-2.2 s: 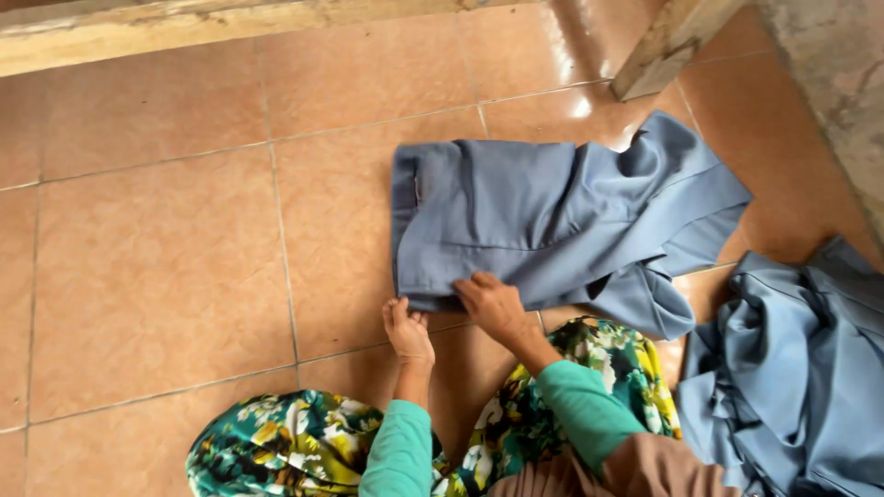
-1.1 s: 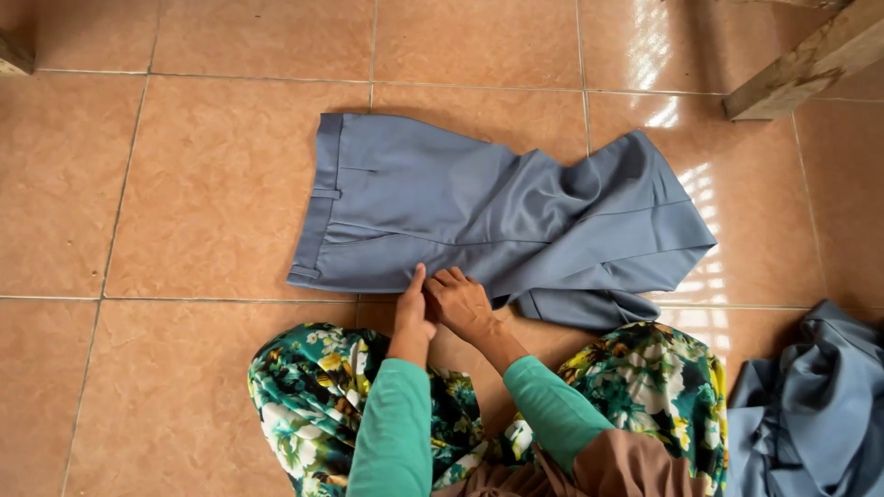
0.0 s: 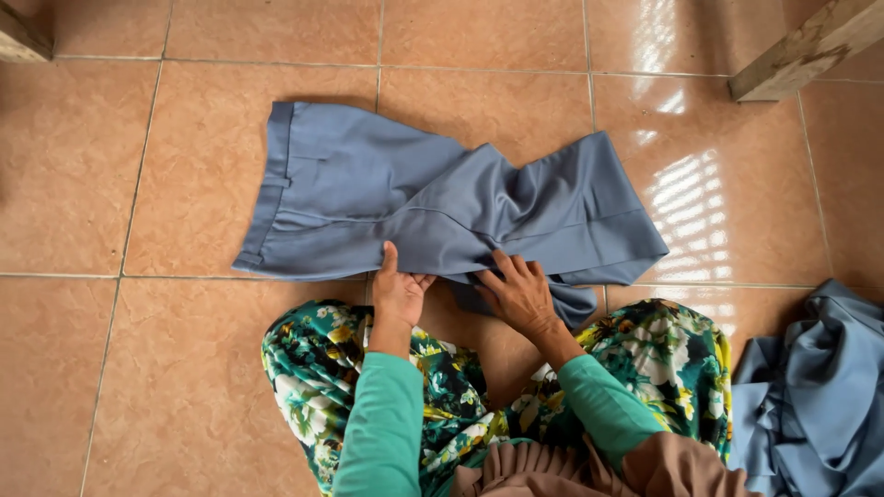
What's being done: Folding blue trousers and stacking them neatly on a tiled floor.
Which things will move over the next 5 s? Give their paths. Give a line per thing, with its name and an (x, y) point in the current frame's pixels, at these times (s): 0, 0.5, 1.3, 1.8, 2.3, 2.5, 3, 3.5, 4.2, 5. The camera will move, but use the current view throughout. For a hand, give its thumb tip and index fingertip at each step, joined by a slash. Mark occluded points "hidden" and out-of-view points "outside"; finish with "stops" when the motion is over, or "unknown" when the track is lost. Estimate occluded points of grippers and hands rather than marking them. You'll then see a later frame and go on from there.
blue trousers: (453, 210) (436, 205) (384, 233) (368, 227) (388, 166) (401, 196) (384, 233) (396, 227) stops
left hand: (384, 242)/(410, 240) (253, 188)/(289, 185) (184, 266)/(207, 273) (386, 248)/(410, 266) (320, 129)/(354, 128) (301, 179)/(328, 169) (345, 272)/(293, 270) (393, 286)/(395, 273) (365, 272)/(367, 267) (387, 286)/(385, 275)
right hand: (477, 285)/(482, 273) (538, 236)/(536, 226) (503, 287)/(493, 280) (504, 258)/(490, 248) (551, 203)/(548, 174) (540, 224)/(532, 223) (565, 279)/(581, 270) (581, 265)/(599, 256) (595, 233)/(601, 234) (579, 258)/(596, 254)

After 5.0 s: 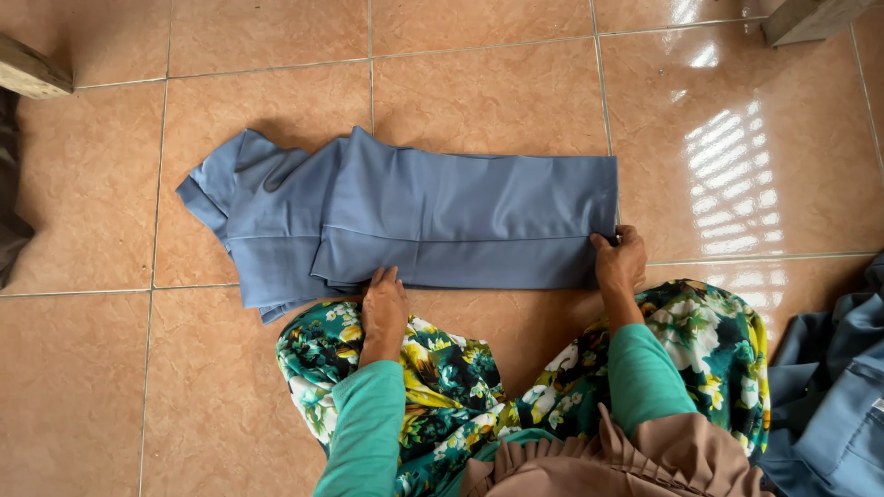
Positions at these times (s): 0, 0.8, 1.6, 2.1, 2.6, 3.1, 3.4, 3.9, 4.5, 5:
blue trousers: (401, 224) (397, 217) (405, 209) (410, 209) (410, 212) (406, 210) (406, 210) (407, 211) (460, 223) (454, 222)
left hand: (397, 279)/(395, 268) (438, 189)/(425, 169) (408, 172)/(404, 147) (422, 165)/(421, 140) (428, 147)/(419, 148) (493, 179)/(488, 159) (452, 192)/(439, 168) (462, 223)/(438, 201) (552, 246)/(529, 225) (604, 224)/(620, 242)
right hand: (595, 236)/(614, 230) (600, 211)/(623, 217) (576, 177)/(591, 155) (550, 169)/(561, 142) (548, 170)/(561, 146) (531, 177)/(546, 143) (549, 194)/(563, 167) (601, 223)/(653, 212) (756, 180)/(730, 174) (661, 152)/(665, 142)

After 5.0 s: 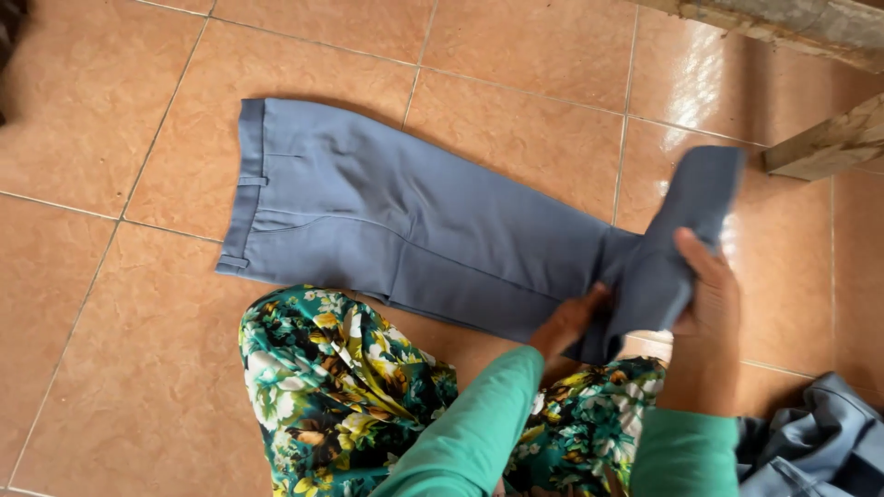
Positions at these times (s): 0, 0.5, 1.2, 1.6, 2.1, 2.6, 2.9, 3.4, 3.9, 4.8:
blue trousers: (470, 242) (423, 227) (413, 219) (413, 219) (413, 219) (421, 227) (470, 240) (562, 256) (506, 256) (495, 247)
left hand: (602, 285)/(608, 305) (436, 239)/(430, 238) (500, 259)/(506, 230) (441, 231)/(422, 206) (439, 236)/(430, 210) (441, 270)/(430, 242) (487, 288)/(478, 259) (600, 319)/(605, 292) (431, 236)/(429, 249) (475, 270)/(477, 241)
right hand: (681, 233)/(683, 225) (503, 260)/(507, 247) (512, 246)/(517, 225) (584, 259)/(609, 248) (598, 243)/(615, 226) (583, 291)/(599, 282) (660, 279)/(666, 263) (691, 257)/(699, 233) (475, 278)/(486, 252) (484, 270)/(499, 245)

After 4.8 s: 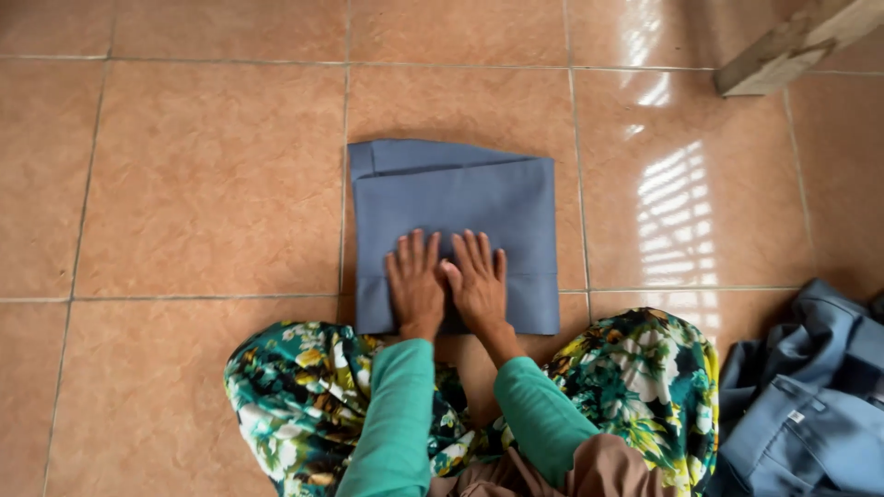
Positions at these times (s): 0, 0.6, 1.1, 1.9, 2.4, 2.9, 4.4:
blue trousers: (454, 235) (454, 235) (454, 235) (454, 235) (456, 252) (424, 279) (416, 285)
left hand: (440, 265)/(435, 236) (393, 254)/(376, 230) (394, 254)/(380, 229) (384, 257)/(366, 232) (396, 288)/(357, 285) (369, 308)/(358, 301) (387, 336)/(341, 307)
right hand: (447, 265)/(456, 236) (414, 256)/(422, 219) (508, 181)/(529, 153) (487, 342)/(500, 292) (499, 349)/(518, 281) (505, 341)/(484, 302) (511, 247)/(506, 255)

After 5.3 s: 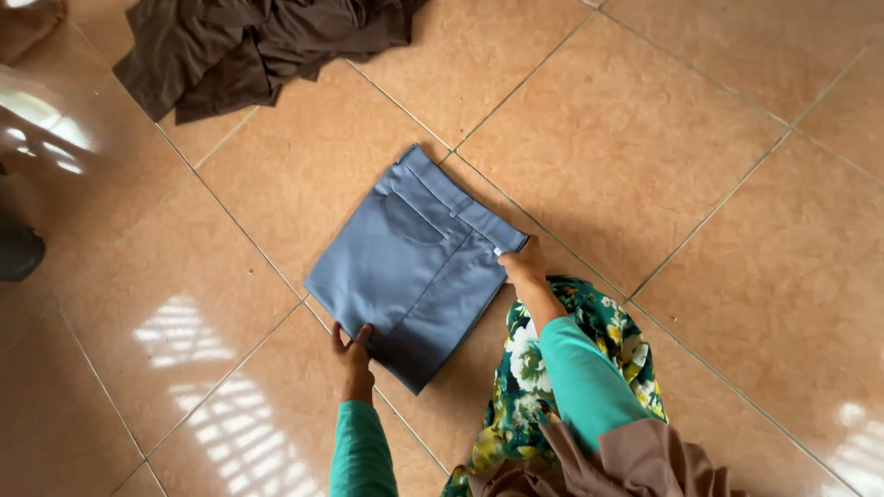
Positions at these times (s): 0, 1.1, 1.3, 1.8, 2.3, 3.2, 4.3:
blue trousers: (414, 269) outside stops
left hand: (369, 322)/(335, 321) (486, 255)/(458, 230) (538, 243)/(512, 216) (665, 272)/(648, 236) (874, 429)/(877, 390) outside outside
right hand: (497, 258)/(522, 240) (510, 245)/(528, 222) (565, 247)/(588, 223) (690, 293)/(719, 279) outside outside outside

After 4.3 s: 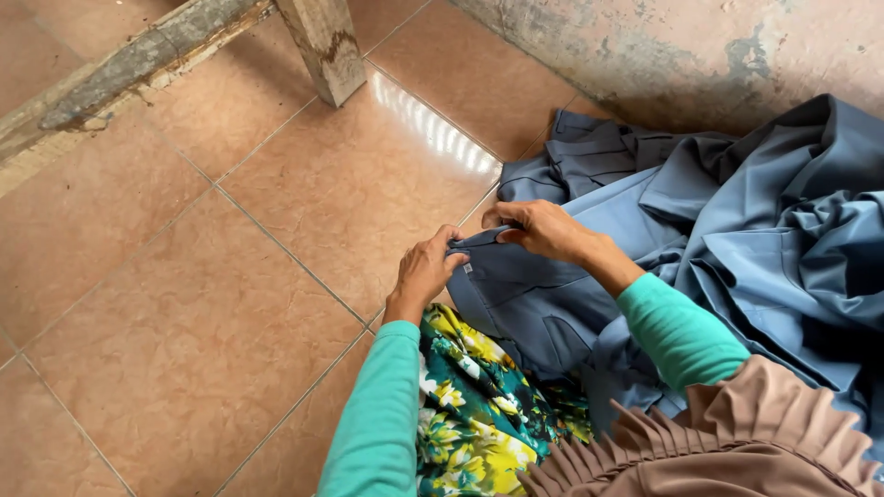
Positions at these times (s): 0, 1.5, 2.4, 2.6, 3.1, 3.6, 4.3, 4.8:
blue trousers: (559, 283) (309, 232) (199, 391) (202, 391) (151, 418) (101, 457) (106, 452) (117, 459)
left hand: (465, 259)/(460, 240) (166, 335)/(149, 329) (199, 460)/(241, 466) (247, 383)/(301, 385) (135, 489)/outside (213, 436)/(246, 442) (137, 487)/(172, 472) outside/(189, 493)
right hand: (494, 238)/(494, 230) (346, 169)/(344, 168) (298, 340)/(298, 340) (286, 375)/(292, 377) (326, 359)/(320, 357) (310, 384)/(303, 376) (343, 293)/(338, 263) (315, 314)/(326, 286)

